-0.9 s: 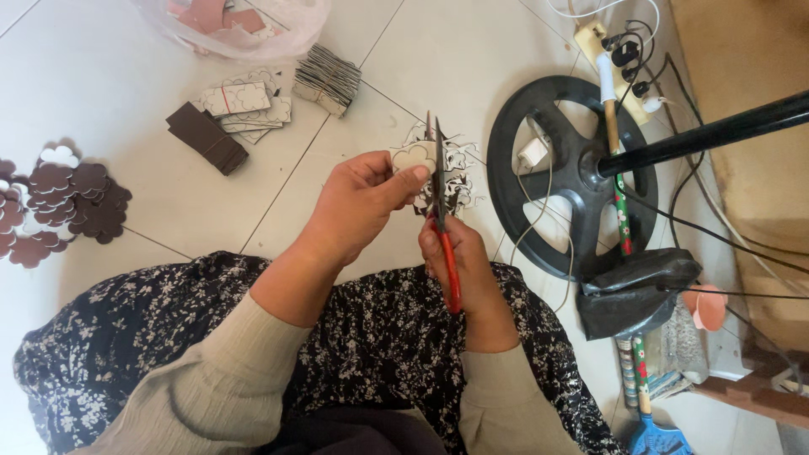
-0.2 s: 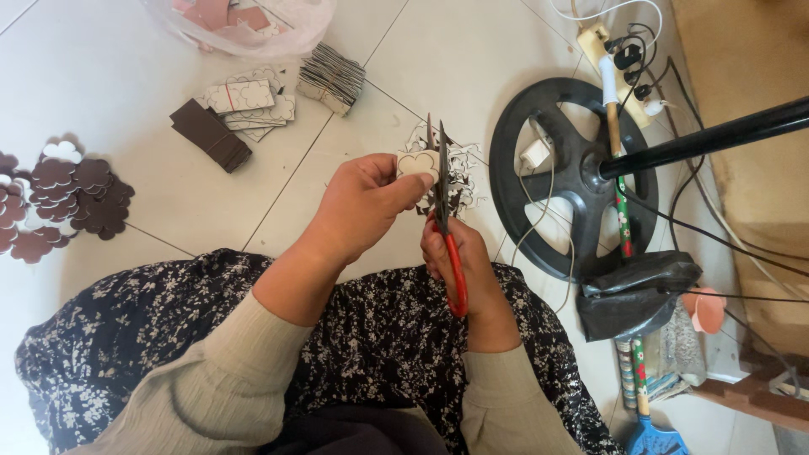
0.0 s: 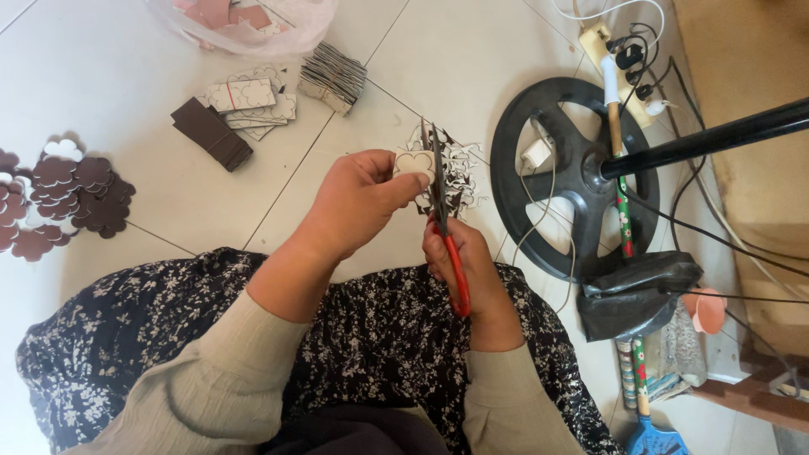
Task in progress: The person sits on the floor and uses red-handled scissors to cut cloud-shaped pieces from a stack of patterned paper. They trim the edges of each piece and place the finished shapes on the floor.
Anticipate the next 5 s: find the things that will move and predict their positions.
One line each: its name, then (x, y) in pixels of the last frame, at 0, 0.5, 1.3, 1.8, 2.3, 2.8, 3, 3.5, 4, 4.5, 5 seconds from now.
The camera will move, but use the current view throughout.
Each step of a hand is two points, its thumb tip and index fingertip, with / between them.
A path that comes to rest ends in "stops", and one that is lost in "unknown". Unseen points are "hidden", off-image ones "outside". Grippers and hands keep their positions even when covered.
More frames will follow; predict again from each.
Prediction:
white cloud-shaped paper piece: (415, 168) (424, 160) (416, 166) (408, 171) (406, 173) (418, 177) (420, 182) (418, 183) (414, 183) (428, 193) (441, 204)
left hand: (422, 178)/(412, 193) (429, 178)/(427, 183) (419, 180)/(419, 187) (413, 186)/(407, 194) (412, 184)/(413, 187) (419, 192)/(419, 198) (422, 193)/(423, 200) (420, 193)/(424, 199) (417, 192)/(413, 196) (429, 197)/(424, 191) (441, 204)/(438, 200)
right hand: (430, 232)/(422, 242) (432, 227)/(425, 237) (430, 228)/(422, 240) (425, 240)/(427, 249) (429, 241)/(427, 246) (431, 244)/(421, 246) (437, 250)/(421, 250) (430, 244)/(424, 248) (430, 243)/(425, 250) (441, 251)/(414, 235) (444, 247)/(421, 233)

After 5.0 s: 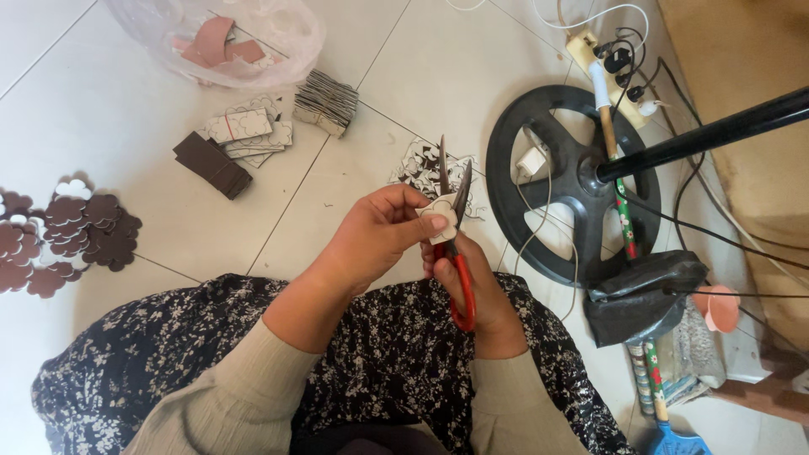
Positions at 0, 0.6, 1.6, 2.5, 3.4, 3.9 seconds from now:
white cloud-shaped paper piece: (437, 219) (437, 218) (428, 213) (416, 208) (417, 202) (412, 200)
left hand: (438, 219)/(435, 215) (437, 216)/(432, 210) (427, 202)/(428, 206) (424, 206)/(425, 205) stops
right hand: (442, 261)/(421, 247) (439, 252)/(422, 243) (433, 256)/(432, 264) (426, 257)/(430, 263) stops

